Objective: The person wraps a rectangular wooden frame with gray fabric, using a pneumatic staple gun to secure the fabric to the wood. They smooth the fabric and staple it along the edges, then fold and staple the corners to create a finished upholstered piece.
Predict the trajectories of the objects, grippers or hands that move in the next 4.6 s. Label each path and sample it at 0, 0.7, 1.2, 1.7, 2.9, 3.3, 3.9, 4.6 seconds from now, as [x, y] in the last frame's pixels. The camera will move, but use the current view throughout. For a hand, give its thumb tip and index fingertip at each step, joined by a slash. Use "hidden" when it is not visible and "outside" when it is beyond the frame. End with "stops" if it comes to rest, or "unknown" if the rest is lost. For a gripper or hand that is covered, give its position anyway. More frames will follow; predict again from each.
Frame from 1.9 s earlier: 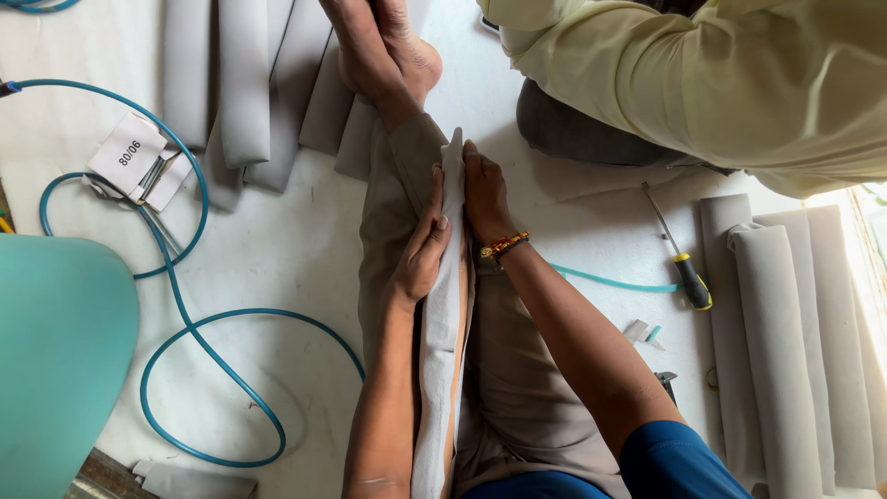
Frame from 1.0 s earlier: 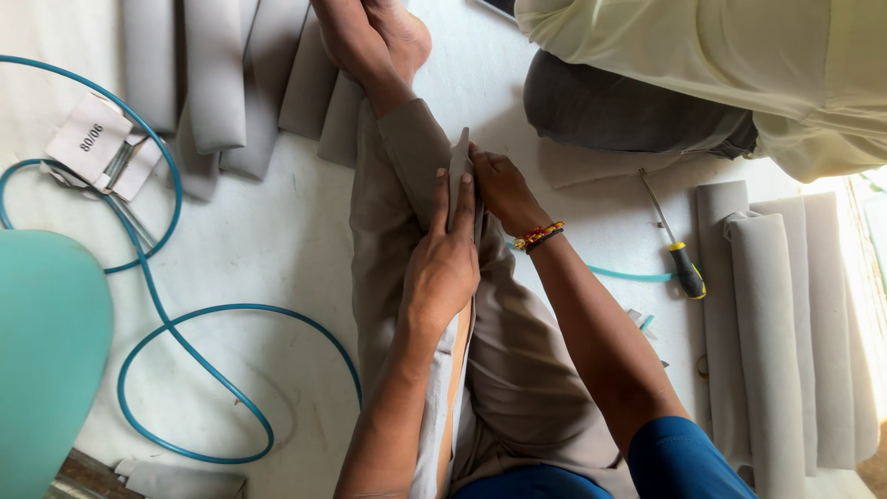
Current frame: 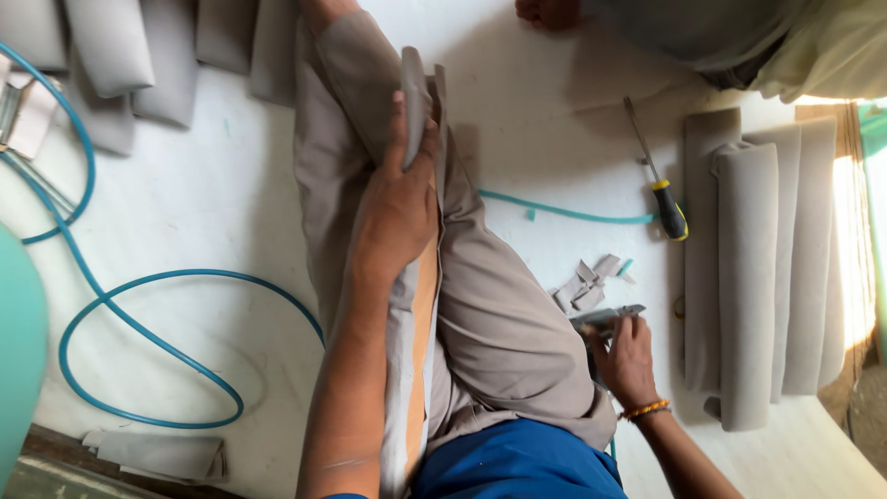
wooden frame wrapped in gray fabric: [414, 277] [413, 281] [416, 280] [414, 282] [415, 256] [415, 275] [419, 266] [408, 277]
gray and red pneumatic staple gun: [604, 327] [639, 339] [535, 146] [514, 128] [641, 310] [627, 342] [641, 344] [641, 344]
left hand: [426, 177]/[433, 119] [417, 175]/[428, 120] [429, 180]/[442, 123] [427, 180]/[437, 121] [451, 218]/[390, 130] [441, 228]/[398, 135] [427, 229]/[397, 128] [426, 218]/[393, 130]
right hand: [588, 328]/[611, 318] [622, 372]/[638, 357] [551, 196]/[551, 162] [546, 177]/[542, 154] [633, 361]/[657, 329] [597, 379]/[613, 361] [428, 196]/[427, 102] [415, 178]/[421, 188]

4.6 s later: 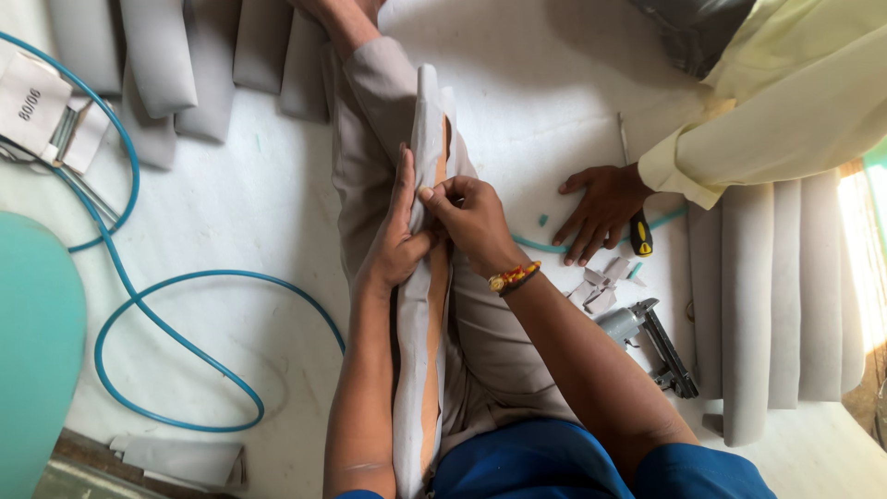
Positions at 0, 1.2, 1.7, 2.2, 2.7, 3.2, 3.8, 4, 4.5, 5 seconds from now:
wooden frame wrapped in gray fabric: [423, 283] [422, 306] [424, 302] [421, 299] [423, 299] [427, 308] [428, 302] stops
gray and red pneumatic staple gun: [643, 341] [643, 341] [643, 341] [643, 341] [643, 341] [625, 332] [527, 168] [485, 158] [485, 155] [544, 154]
left hand: [437, 228]/[405, 150] [430, 246]/[408, 159] [434, 205]/[418, 144] [442, 194]/[441, 152] [464, 203]/[423, 150] [454, 211]/[419, 149] [448, 210]/[426, 151] [436, 205]/[431, 172] [439, 207]/[433, 173] [454, 213]/[428, 148]
right hand: [426, 192]/[432, 201] [442, 155]/[452, 159] [448, 156]/[456, 159] [442, 157]/[447, 156] [541, 235]/[546, 232] [605, 354]/[620, 345] [554, 213]/[553, 182] [521, 195]/[525, 174] [525, 191]/[534, 167] [559, 197]/[568, 151]

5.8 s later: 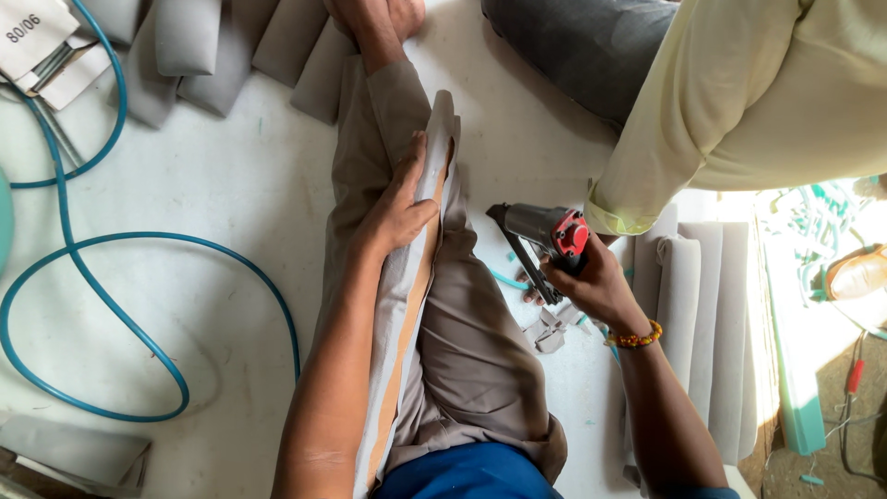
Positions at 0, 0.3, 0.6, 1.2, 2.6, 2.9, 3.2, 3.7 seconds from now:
gray and red pneumatic staple gun: [541, 238] [538, 190] [517, 150] [543, 186] hidden hidden hidden hidden
left hand: [429, 202]/[418, 135] [426, 204]/[423, 135] [427, 203]/[425, 138] [429, 207]/[417, 138] [400, 212]/[415, 181] [396, 204]/[413, 176] [410, 209]/[415, 177] [428, 218]/[424, 176]
right hand: [545, 266]/[552, 240] [541, 228]/[546, 208] [529, 198]/[535, 182] [552, 228]/[561, 188] [446, 98]/[438, 113] [435, 106]/[431, 133] [435, 104]/[431, 133] [435, 112]/[429, 136]

